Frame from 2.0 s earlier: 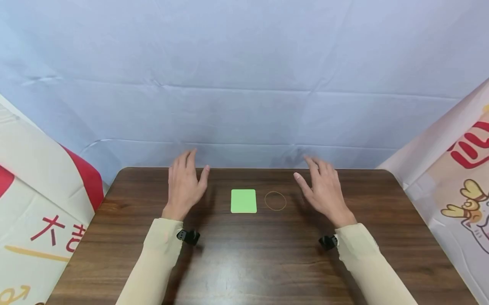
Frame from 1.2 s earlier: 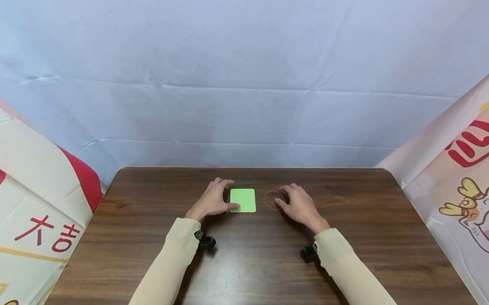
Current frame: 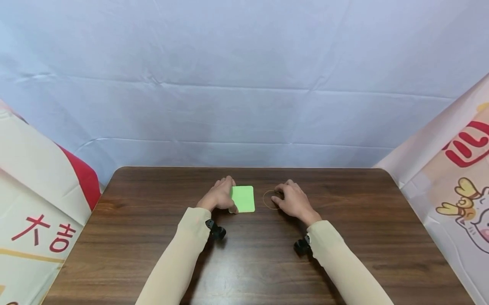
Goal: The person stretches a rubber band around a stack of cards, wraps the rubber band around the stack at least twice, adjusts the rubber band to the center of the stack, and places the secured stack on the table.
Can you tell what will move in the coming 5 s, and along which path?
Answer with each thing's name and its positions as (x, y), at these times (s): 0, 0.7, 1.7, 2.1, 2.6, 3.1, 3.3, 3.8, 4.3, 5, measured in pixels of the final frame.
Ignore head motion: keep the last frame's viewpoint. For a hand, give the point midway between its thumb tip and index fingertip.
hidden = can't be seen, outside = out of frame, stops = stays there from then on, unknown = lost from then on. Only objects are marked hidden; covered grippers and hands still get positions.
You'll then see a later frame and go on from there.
stack of green cards: (243, 199) (242, 199) (242, 202) (243, 202) (243, 202) (243, 202) (244, 202) (241, 197) (243, 192) (242, 187)
tan rubber band: (273, 199) (271, 201) (272, 202) (273, 202) (275, 202) (277, 203) (276, 201) (284, 189) (288, 187) (280, 186)
left hand: (243, 198) (241, 194) (241, 199) (241, 199) (241, 199) (241, 201) (241, 202) (240, 198) (241, 193) (239, 189)
right hand: (279, 194) (287, 197) (281, 199) (282, 199) (283, 198) (285, 198) (285, 196) (292, 182) (294, 178) (278, 187)

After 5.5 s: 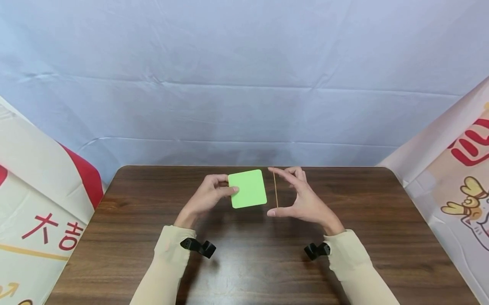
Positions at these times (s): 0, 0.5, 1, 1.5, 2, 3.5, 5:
stack of green cards: (248, 189) (254, 193) (259, 194) (263, 196) (264, 191) (260, 193) (238, 169)
tan rubber band: (276, 191) (271, 190) (266, 192) (266, 194) (264, 193) (270, 191) (255, 182)
left hand: (245, 188) (252, 192) (257, 193) (260, 194) (261, 190) (257, 194) (237, 174)
right hand: (274, 190) (269, 192) (264, 193) (264, 194) (262, 199) (268, 193) (267, 196)

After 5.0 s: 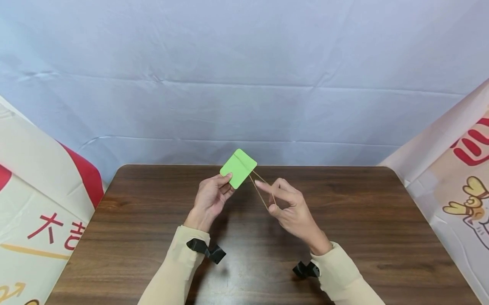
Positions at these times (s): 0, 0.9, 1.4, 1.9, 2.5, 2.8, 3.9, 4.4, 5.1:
stack of green cards: (238, 169) (236, 161) (243, 177) (253, 191) (255, 193) stops
tan rubber band: (256, 182) (251, 173) (253, 178) (262, 191) (263, 194) stops
left hand: (238, 174) (237, 165) (241, 176) (249, 193) (251, 195) stops
right hand: (268, 196) (268, 182) (272, 181) (268, 185) (265, 190) (267, 190) stops

